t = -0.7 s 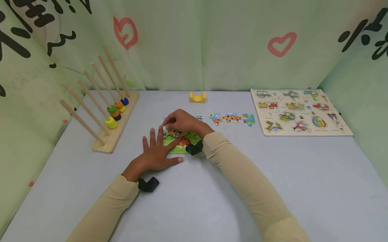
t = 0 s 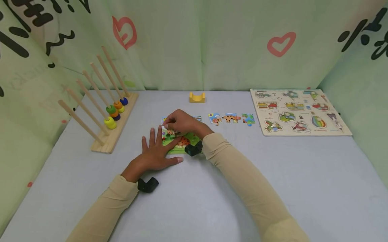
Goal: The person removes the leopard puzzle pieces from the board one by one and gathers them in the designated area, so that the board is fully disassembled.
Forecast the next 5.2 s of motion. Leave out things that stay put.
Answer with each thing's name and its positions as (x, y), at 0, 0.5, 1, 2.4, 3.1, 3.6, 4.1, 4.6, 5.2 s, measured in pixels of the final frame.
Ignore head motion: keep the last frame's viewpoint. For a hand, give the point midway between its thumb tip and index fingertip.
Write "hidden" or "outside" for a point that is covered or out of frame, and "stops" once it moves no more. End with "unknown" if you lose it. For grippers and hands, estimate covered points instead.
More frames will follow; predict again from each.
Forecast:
puzzle piece with flowers and leopard cheek: (169, 134) (169, 130) (171, 126) (215, 132) (219, 134) stops
right hand: (171, 126) (173, 120) (181, 118) (216, 124) (220, 127) (222, 125) (221, 120) (217, 117) (206, 118)

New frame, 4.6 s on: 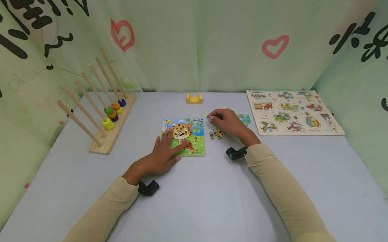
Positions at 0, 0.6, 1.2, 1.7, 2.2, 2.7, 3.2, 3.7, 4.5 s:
right hand: (214, 118) (203, 119) (191, 119) (188, 116) (185, 116) (184, 118) (185, 118) (185, 119) (185, 125)

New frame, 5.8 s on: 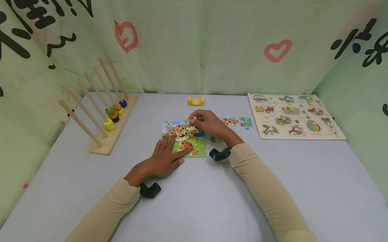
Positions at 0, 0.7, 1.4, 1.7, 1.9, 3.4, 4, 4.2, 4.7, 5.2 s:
puzzle piece with leopard face: (192, 129) (210, 130) (226, 131) (231, 136) stops
right hand: (195, 120) (211, 120) (227, 124) (233, 127) (234, 128) (234, 129) (234, 126) (232, 123) (219, 123) (208, 125)

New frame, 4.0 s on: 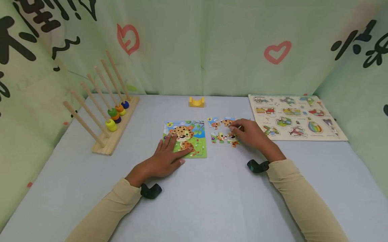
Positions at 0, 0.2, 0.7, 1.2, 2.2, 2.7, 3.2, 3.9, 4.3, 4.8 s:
right hand: (234, 127) (233, 124) (220, 124) (209, 126) (194, 126) (192, 127) (192, 127) (195, 136) (195, 132) (200, 130)

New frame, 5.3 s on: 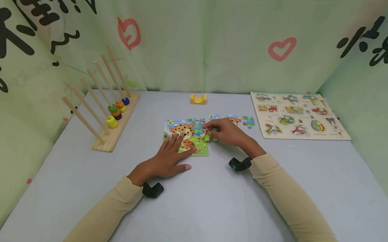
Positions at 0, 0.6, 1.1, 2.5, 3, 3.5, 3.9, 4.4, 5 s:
blue and green puzzle piece: (209, 137) (220, 137) (236, 138) (251, 137) stops
right hand: (210, 130) (220, 131) (234, 131) (253, 133) (253, 128) (246, 123) (235, 121) (218, 123) (195, 116)

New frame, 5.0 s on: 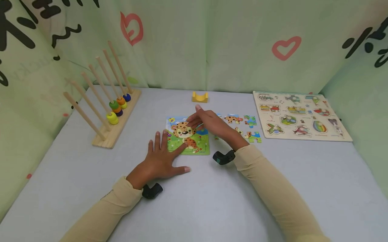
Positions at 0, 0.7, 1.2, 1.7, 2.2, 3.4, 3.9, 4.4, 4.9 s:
green grass corner puzzle piece: (175, 144) (175, 144) (175, 144) (174, 144) (176, 141) (192, 125) (198, 127) (206, 133) (215, 142)
right hand: (197, 114) (182, 117) (178, 119) (176, 123) (179, 131) (199, 115) (203, 121) (208, 124) (216, 136)

